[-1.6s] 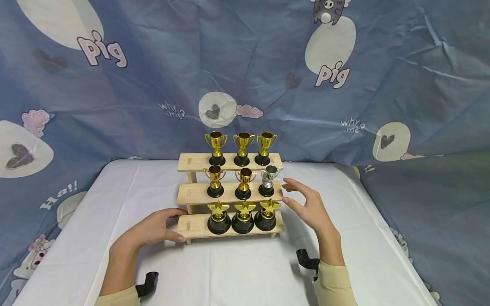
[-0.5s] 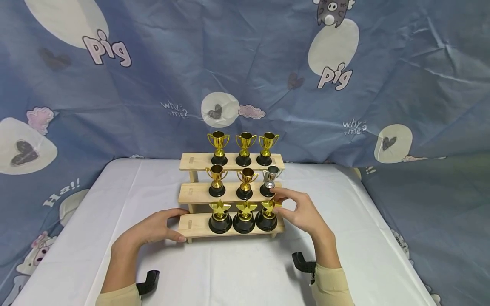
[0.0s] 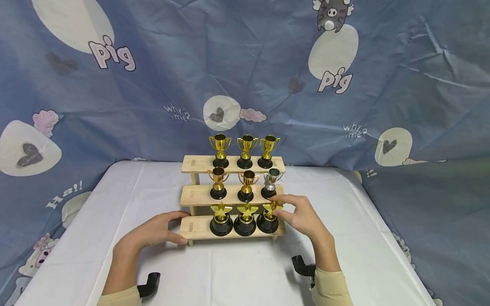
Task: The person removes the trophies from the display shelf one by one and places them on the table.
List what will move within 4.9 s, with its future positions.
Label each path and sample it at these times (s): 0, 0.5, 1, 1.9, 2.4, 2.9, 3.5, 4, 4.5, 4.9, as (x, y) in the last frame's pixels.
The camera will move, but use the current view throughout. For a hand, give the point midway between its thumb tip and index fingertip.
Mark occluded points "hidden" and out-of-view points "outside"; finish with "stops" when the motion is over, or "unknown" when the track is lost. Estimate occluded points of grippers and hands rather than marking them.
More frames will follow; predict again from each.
gold star trophy with black base: (269, 218) (270, 218) (276, 216) (293, 208) (295, 199) (295, 192) (292, 190) (288, 193) stops
right hand: (266, 206) (267, 203) (273, 199) (291, 190) (296, 185) (297, 180) (294, 181) (290, 182) (286, 182) (285, 183)

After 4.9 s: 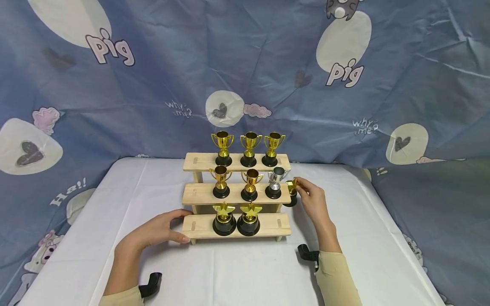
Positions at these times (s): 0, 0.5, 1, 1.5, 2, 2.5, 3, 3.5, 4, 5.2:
gold star trophy with black base: (250, 220) (250, 220) (250, 220) (250, 220) (250, 220) (250, 220) (250, 220) (250, 220) (250, 220) (259, 219)
right hand: (290, 182) (290, 181) (298, 178) (299, 175) (293, 180) (281, 187) (265, 196) (251, 205) (246, 208) (256, 204)

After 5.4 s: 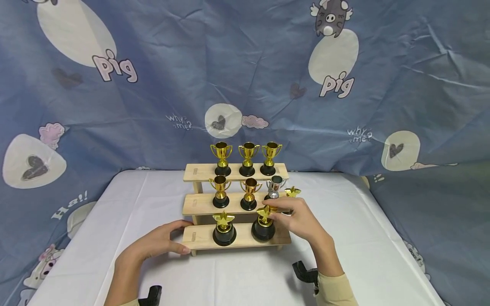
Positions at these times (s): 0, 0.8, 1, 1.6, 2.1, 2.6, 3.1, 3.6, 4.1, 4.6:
gold star trophy with black base: (264, 225) (278, 223) (282, 222) (291, 219) (297, 216) (301, 212) (306, 208) (308, 205) (308, 203) (309, 201)
right hand: (261, 209) (272, 205) (276, 204) (286, 201) (293, 198) (299, 194) (305, 191) (308, 191) stops

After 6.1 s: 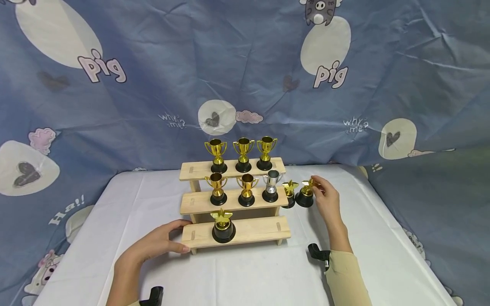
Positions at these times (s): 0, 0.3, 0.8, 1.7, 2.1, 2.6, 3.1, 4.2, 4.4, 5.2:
right hand: (307, 181) (312, 178) (311, 176) (289, 185) (281, 191) (268, 197) (257, 203) (235, 205) (230, 206) (221, 216)

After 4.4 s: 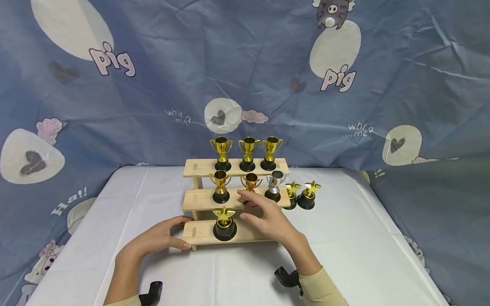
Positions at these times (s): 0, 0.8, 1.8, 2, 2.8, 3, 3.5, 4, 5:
gold star trophy with black base: (224, 224) (224, 224) (224, 225) (225, 225) (237, 224) (241, 222) (250, 218) (259, 216) (286, 211)
right hand: (233, 204) (224, 214) (221, 216) (222, 216) (233, 211) (238, 208) (248, 203) (257, 199) (283, 192)

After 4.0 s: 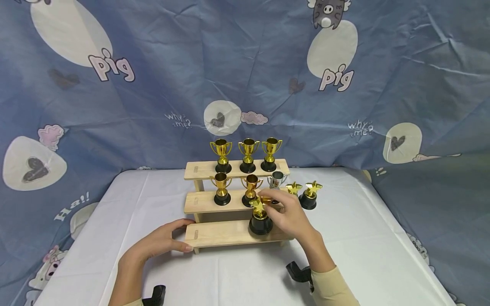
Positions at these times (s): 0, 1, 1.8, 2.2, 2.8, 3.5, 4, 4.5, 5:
gold star trophy with black base: (260, 217) (287, 212) (302, 206) (310, 202) (316, 200) (324, 198) (330, 196) stops
right hand: (257, 200) (284, 193) (300, 188) (310, 184) (318, 184) (326, 184) (335, 182) (337, 182) (334, 185)

